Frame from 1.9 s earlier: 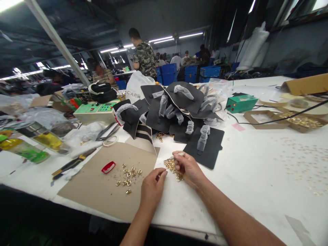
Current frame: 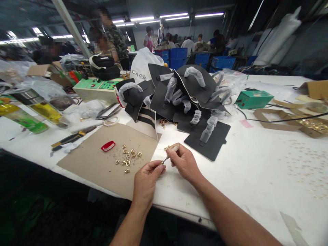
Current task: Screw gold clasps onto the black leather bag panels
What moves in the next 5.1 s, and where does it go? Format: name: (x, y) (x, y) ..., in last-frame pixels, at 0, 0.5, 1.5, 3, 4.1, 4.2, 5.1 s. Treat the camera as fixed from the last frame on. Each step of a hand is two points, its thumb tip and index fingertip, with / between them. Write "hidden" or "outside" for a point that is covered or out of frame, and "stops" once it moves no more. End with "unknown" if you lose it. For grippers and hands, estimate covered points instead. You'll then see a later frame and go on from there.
small screwdriver: (171, 153) (172, 152) (182, 142) (185, 140) (168, 157) (168, 157) (179, 148)
gold clasp: (162, 163) (162, 163) (132, 152) hidden hidden hidden hidden
gold clasp: hidden hidden hidden (171, 155) (160, 167) (161, 168) (149, 162)
left hand: (163, 165)/(160, 163) (163, 165)/(160, 163) (137, 154)/(136, 151) (171, 157)/(170, 156) (165, 168)/(163, 166) (165, 168)/(163, 166) (152, 163)/(150, 160)
right hand: (168, 149)/(170, 155) (169, 147)/(171, 154) (180, 137)/(179, 145) (183, 135)/(181, 142) (163, 155)/(167, 160) (163, 156)/(166, 160) (177, 142)/(178, 149)

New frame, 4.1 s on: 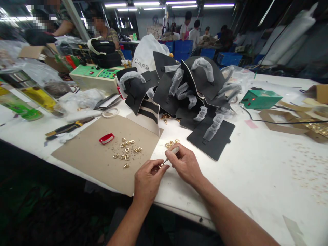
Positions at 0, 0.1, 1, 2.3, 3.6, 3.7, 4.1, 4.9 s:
small screwdriver: (172, 154) (172, 154) (184, 145) (183, 144) (176, 149) (176, 149) (174, 151) (173, 151)
gold clasp: (162, 164) (162, 165) (150, 158) hidden hidden hidden hidden hidden
left hand: (167, 165)/(164, 163) (167, 165)/(164, 163) (153, 159)/(151, 156) (169, 157)/(170, 156) (165, 162)/(163, 160) stops
right hand: (167, 152)/(169, 157) (166, 153)/(169, 158) (182, 138)/(182, 146) (182, 137)/(181, 145) (172, 145)/(173, 152) (172, 145)/(173, 152) (171, 147)/(173, 153) (169, 149)/(171, 155)

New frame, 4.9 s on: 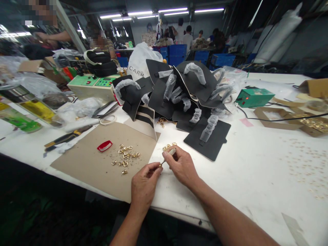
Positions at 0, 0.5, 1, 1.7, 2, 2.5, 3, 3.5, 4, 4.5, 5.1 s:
small screwdriver: (169, 155) (169, 155) (183, 143) (187, 141) (184, 143) (171, 153) (171, 154) (170, 155) (169, 155) (182, 145) (188, 140)
gold clasp: (160, 165) (160, 165) (145, 162) hidden hidden hidden hidden hidden hidden hidden hidden
gold clasp: hidden hidden hidden hidden (170, 166) (160, 165) (161, 165) (162, 166) (162, 166) (154, 163) hidden
left hand: (161, 168)/(159, 165) (161, 168)/(159, 165) (146, 163)/(143, 160) (179, 165)/(179, 163) (172, 167)/(170, 168) (162, 168)/(161, 163) (162, 168)/(162, 168) (163, 169)/(163, 168) (162, 169)/(163, 167) (154, 165)/(152, 164) (161, 152)/(163, 146)
right hand: (165, 153)/(167, 159) (164, 153)/(167, 159) (180, 138)/(180, 145) (184, 135)/(183, 143) (181, 138)/(180, 146) (168, 148)/(170, 155) (166, 151)/(168, 157) (165, 153)/(168, 158) (163, 154)/(170, 161) (178, 140)/(178, 148) (186, 135)/(184, 142)

